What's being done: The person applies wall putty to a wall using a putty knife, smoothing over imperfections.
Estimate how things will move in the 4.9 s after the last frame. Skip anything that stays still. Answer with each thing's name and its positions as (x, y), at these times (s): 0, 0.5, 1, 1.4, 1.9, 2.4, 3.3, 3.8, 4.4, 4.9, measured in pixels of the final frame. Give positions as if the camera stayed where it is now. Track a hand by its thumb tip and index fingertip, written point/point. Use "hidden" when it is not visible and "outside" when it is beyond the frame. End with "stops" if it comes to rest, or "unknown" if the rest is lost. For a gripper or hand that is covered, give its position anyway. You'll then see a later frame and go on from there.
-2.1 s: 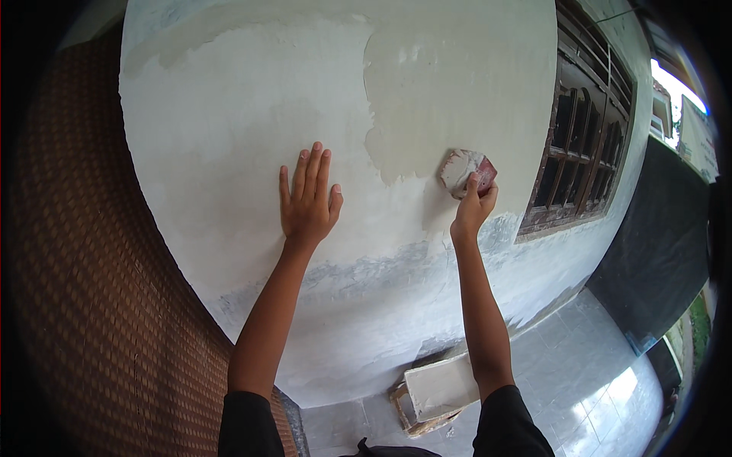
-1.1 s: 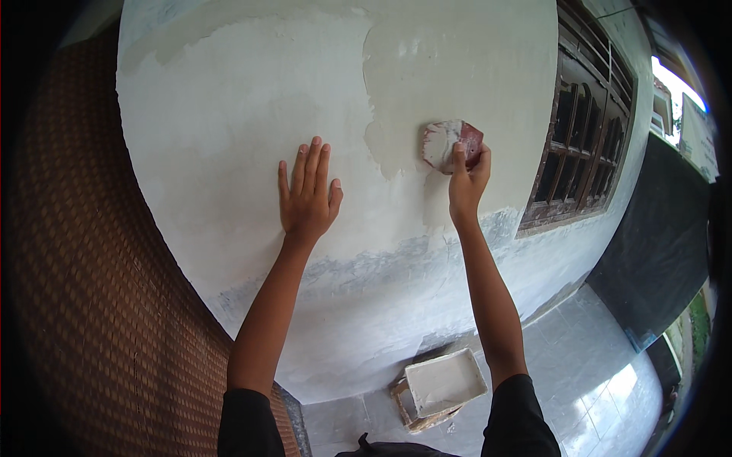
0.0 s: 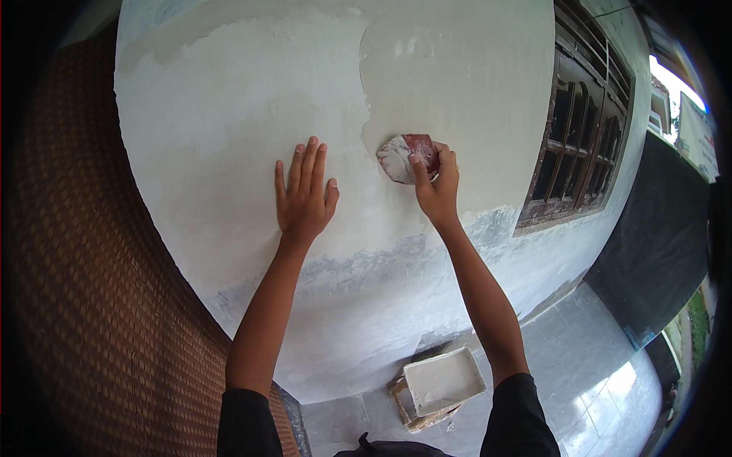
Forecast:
red putty scraper: (408, 159) (406, 166) (401, 157) (410, 155) (404, 164) (404, 177) (435, 180) (415, 155) (439, 147) (398, 165)
right hand: (418, 156)/(428, 146) (417, 162)/(429, 151) (412, 154)/(424, 143) (423, 150)/(432, 143) (421, 159)/(430, 151) (418, 171)/(428, 163) (442, 178)/(448, 172) (428, 151)/(440, 143) (454, 146)/(462, 141) (415, 162)/(427, 149)

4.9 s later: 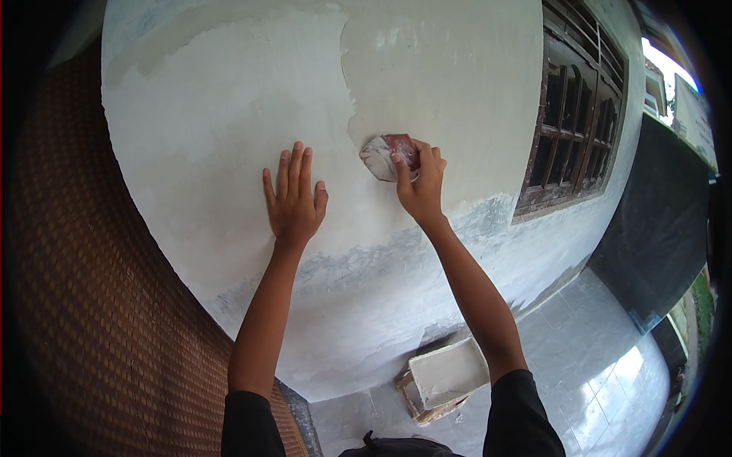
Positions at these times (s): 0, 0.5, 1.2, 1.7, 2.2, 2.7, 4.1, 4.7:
red putty scraper: (389, 158) (392, 168) (455, 163) (462, 152) (416, 155) (374, 161) (448, 299) (466, 369)
right hand: (406, 153)/(417, 139) (409, 165)/(420, 153) (456, 161)/(459, 161) (466, 149)/(467, 150) (427, 154)/(434, 148) (384, 162)/(393, 147) (459, 293)/(454, 294) (472, 364)/(469, 362)

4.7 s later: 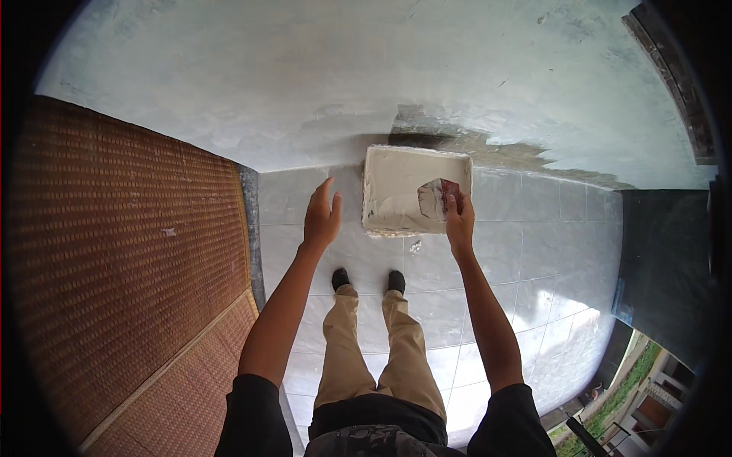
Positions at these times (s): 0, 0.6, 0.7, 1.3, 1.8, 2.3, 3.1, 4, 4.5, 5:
red putty scraper: (439, 199) (428, 218) (427, 218) (421, 221) (423, 217) (443, 213) (447, 100) hidden hidden hidden
left hand: (337, 195)/(330, 178) (368, 226)/(354, 209) (369, 223)/(354, 206) (371, 222)/(354, 203) (369, 223)/(354, 204) (365, 225)/(350, 205) (287, 100)/(255, 61) unknown
right hand: (450, 195)/(449, 190) (438, 218)/(435, 211) (436, 219)/(432, 212) (430, 219)/(426, 215) (429, 212)/(428, 209) (442, 203)/(444, 204) (472, 106)/(456, 94) unknown

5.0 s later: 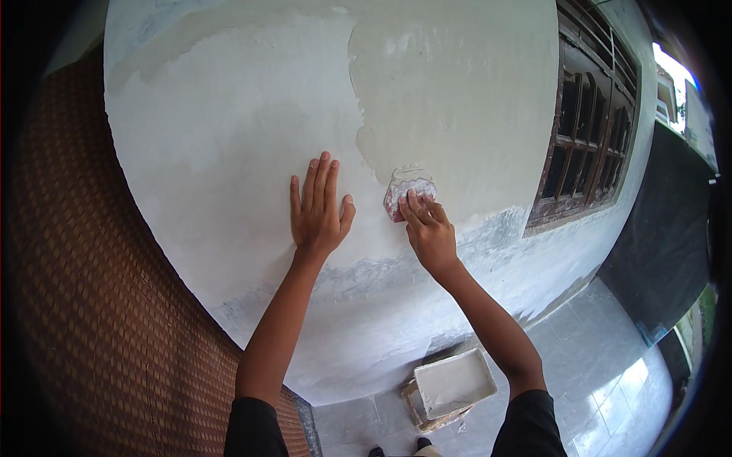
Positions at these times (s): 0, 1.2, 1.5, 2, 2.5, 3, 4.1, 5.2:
red putty scraper: (409, 198) (423, 181) (436, 175) (413, 187) (501, 185) (427, 166) (512, 178) (395, 181)
right hand: (412, 221)/(400, 200) (430, 180)/(436, 175) (445, 173)/(449, 171) (425, 187)/(433, 178) (507, 184)/(506, 184) (438, 167)/(445, 159) (518, 178)/(517, 180) (406, 182)/(413, 168)

